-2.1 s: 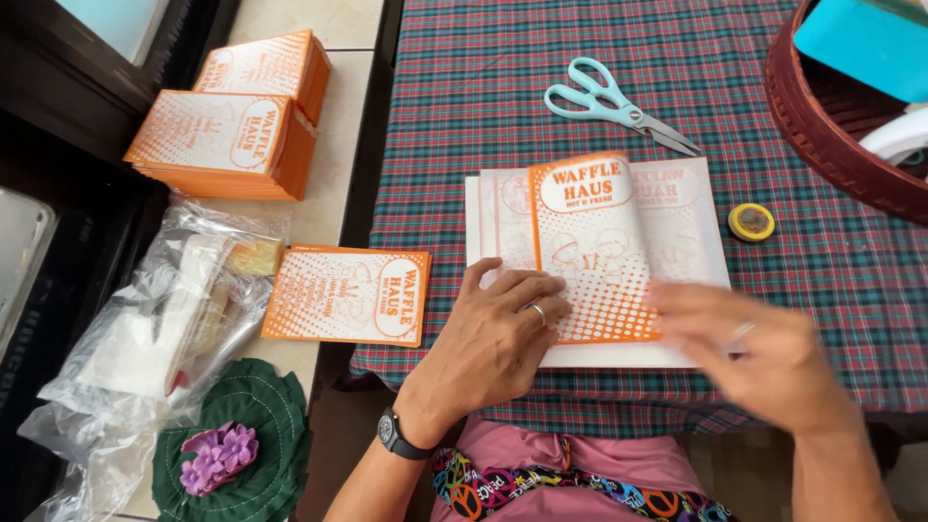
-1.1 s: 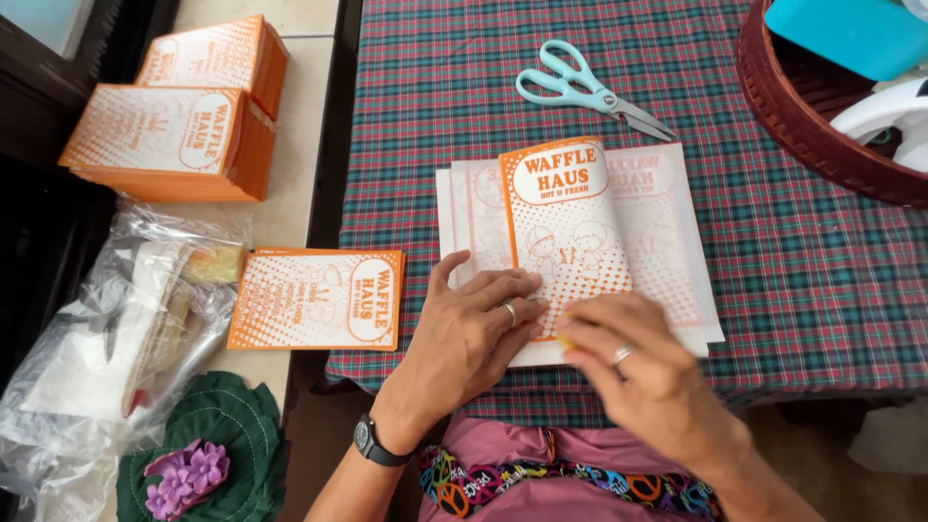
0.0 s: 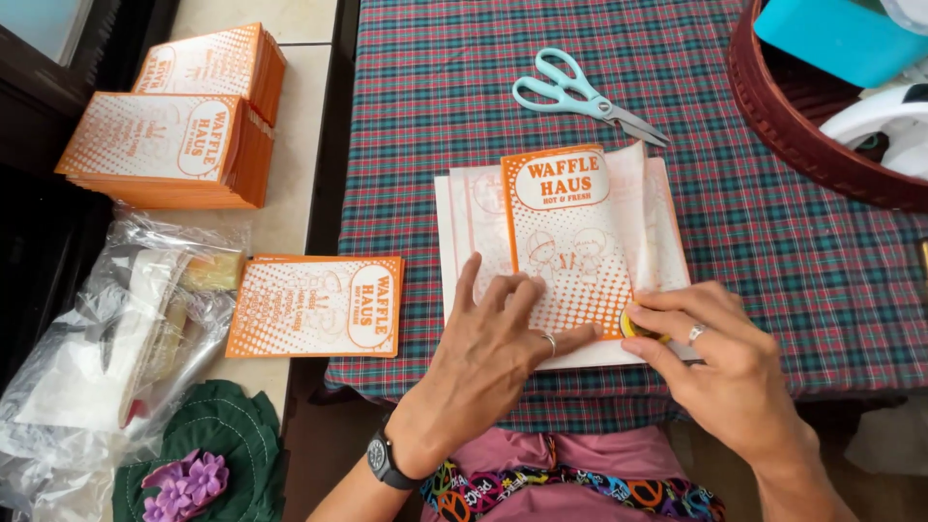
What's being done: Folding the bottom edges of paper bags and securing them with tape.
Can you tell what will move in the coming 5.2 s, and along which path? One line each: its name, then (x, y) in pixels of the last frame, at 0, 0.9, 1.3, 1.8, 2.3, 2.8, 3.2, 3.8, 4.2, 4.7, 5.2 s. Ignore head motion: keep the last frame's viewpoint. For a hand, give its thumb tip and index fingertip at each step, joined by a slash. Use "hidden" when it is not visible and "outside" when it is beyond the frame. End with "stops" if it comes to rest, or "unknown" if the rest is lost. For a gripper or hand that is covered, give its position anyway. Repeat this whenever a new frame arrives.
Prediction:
small yellow tape roll: (641, 323) (616, 238) (607, 163) (595, 164) (618, 325) (626, 336) (805, 299) (809, 299) (811, 299) (826, 286) (826, 286)
folded orange Waffle Haus paper bag: (567, 242) (568, 244) (567, 251) (563, 263) (554, 256) (555, 260) (564, 258) (349, 243) (333, 299) (313, 297) (313, 297)
unfolded printed Waffle Haus paper sheet: (624, 246) (624, 246) (624, 246) (624, 246) (624, 246) (624, 246) (624, 246) (624, 246) (624, 246) (624, 246) (581, 251)
left hand: (531, 335)/(607, 320) (526, 339)/(599, 321) (525, 337)/(599, 321) (521, 355)/(597, 334) (542, 341)/(545, 300) (529, 340)/(549, 329) (580, 383)/(559, 337) (230, 331)/(228, 318) (238, 311)/(239, 323) (438, 337)/(422, 312) (461, 340)/(463, 317)
right hand: (623, 341)/(631, 318) (600, 275)/(606, 237) (587, 188)/(594, 155) (579, 188)/(584, 167) (602, 364)/(602, 330) (612, 352)/(615, 326) (782, 299)/(800, 284) unknown

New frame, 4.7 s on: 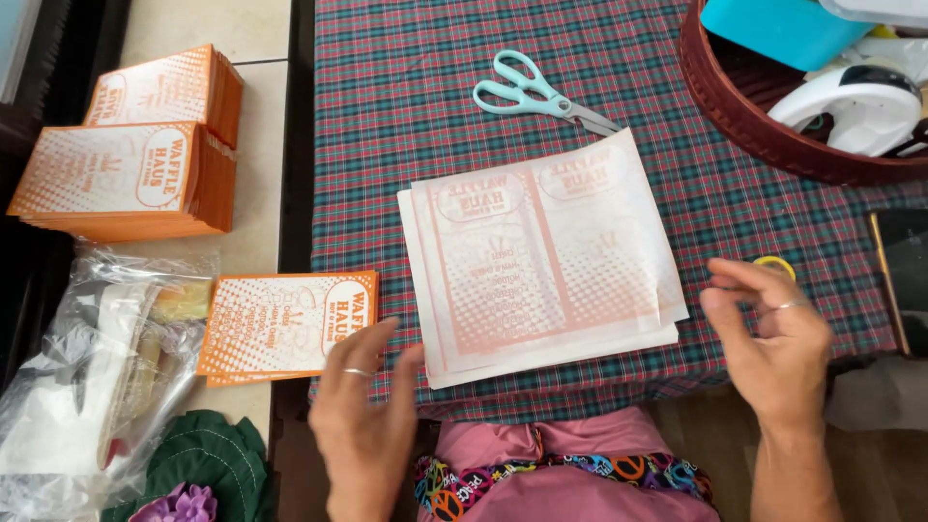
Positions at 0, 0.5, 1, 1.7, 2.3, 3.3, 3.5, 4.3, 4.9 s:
left hand: (414, 348)/(396, 325) (437, 349)/(436, 327) (477, 369)/(445, 334) (486, 370)/(466, 336) (474, 377)/(439, 338) (464, 375)/(441, 342) (464, 374)/(441, 343) (462, 375)/(434, 343) (462, 374)/(430, 344)
right hand: (711, 293)/(715, 266) (661, 306)/(675, 283) (667, 287)/(678, 261) (526, 219)/(528, 175) (659, 343)/(664, 290) (652, 345)/(662, 308) (650, 344)/(658, 312) (650, 348)/(661, 311) (647, 338)/(663, 307)

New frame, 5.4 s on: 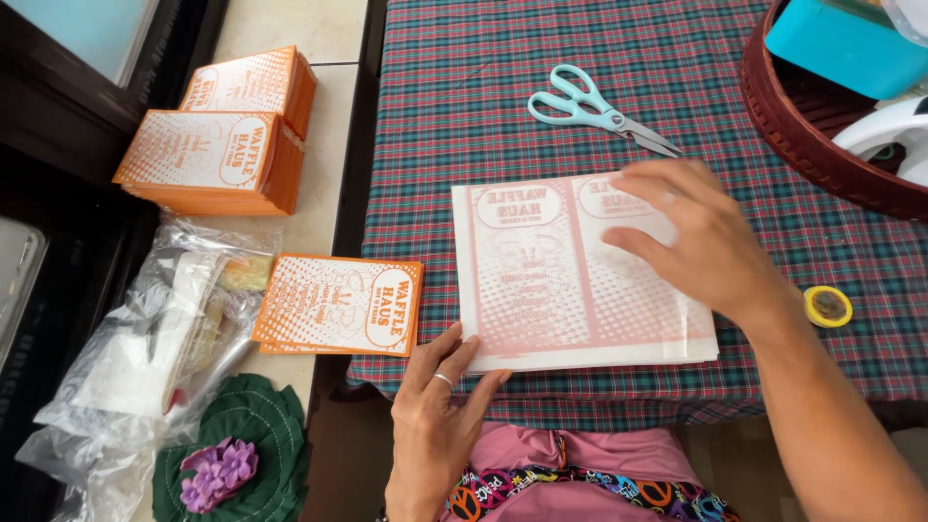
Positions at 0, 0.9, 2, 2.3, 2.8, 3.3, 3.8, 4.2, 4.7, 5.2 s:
left hand: (501, 375)/(474, 339) (489, 372)/(465, 342) (484, 368)/(471, 353) (483, 370)/(469, 355) (483, 360)/(467, 370) (479, 359)/(468, 370) (500, 372)/(471, 360) (499, 373)/(469, 361) (499, 371)/(469, 353) (498, 370)/(470, 352)
right hand: (610, 237)/(612, 184) (714, 337)/(719, 293) (686, 362)/(687, 328) (684, 365)/(687, 332) (684, 350)/(691, 335) (696, 340)/(694, 333) (600, 233)/(598, 183) (547, 210)/(546, 181) (557, 214)/(557, 177) (557, 214)/(552, 186)

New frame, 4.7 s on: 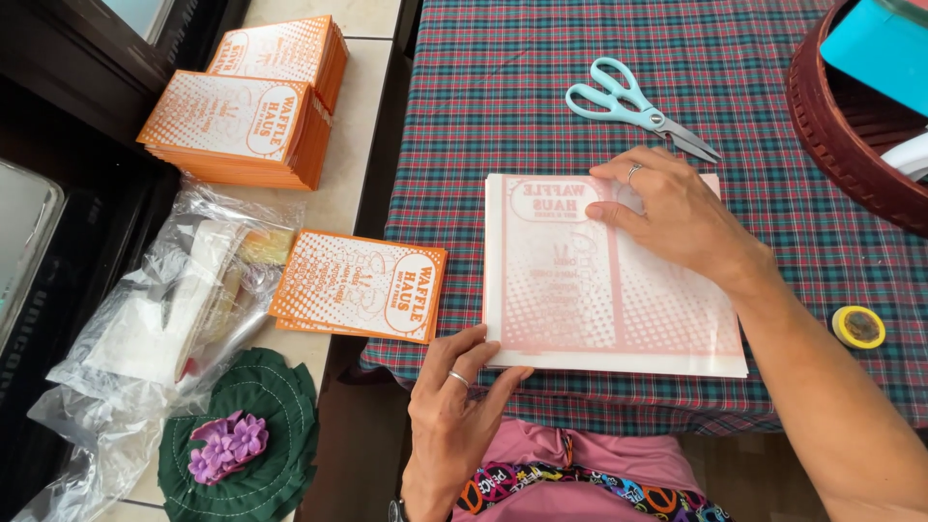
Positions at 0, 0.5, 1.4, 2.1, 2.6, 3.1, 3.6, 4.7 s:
left hand: (524, 369)/(495, 348) (523, 368)/(496, 347) (524, 367)/(498, 346) (525, 369)/(498, 351) (523, 364)/(500, 349) (597, 372)/(590, 342) (599, 355)/(592, 342) (602, 348)/(595, 338)
right hand: (593, 212)/(594, 174) (591, 212)/(587, 183) (681, 380)/(685, 359) (685, 367)/(690, 359) (684, 365)/(691, 358) (683, 366)/(689, 361) (686, 364)/(692, 359) (681, 362)/(687, 352)

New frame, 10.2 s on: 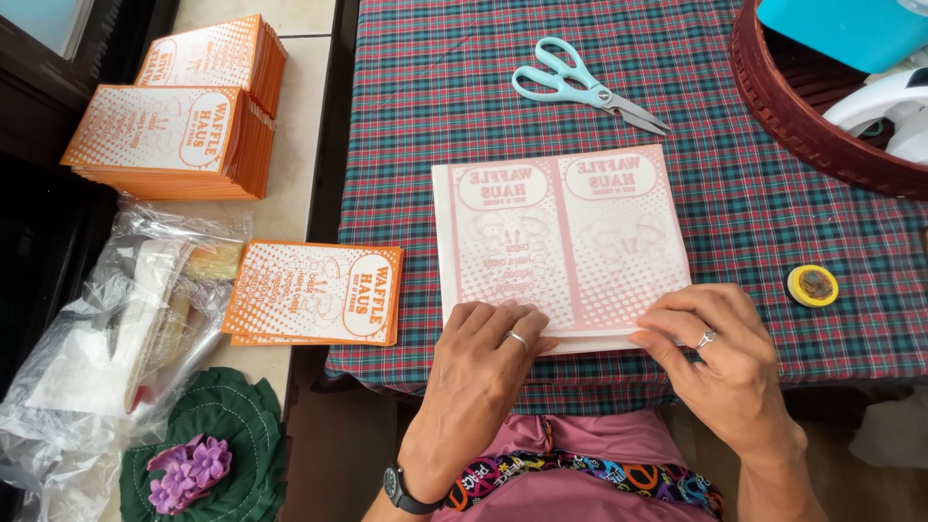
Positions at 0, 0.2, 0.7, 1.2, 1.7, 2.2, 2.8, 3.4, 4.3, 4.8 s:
left hand: (551, 331)/(542, 332) (552, 328)/(538, 333) (551, 323)/(540, 330) (549, 323)/(539, 327) (548, 327)/(542, 324) (551, 341)/(545, 323) (476, 340)/(470, 330) (461, 337)/(457, 334) (443, 348)/(447, 322) (443, 349)/(439, 324)
right hand: (630, 333)/(642, 322) (628, 336)/(635, 319) (635, 322)/(640, 315) (645, 322)/(648, 317) (579, 332)/(583, 324) (580, 323)/(579, 328) (572, 326)/(579, 327) (576, 330)/(580, 334) (572, 335)/(574, 328) (577, 341)/(576, 328)

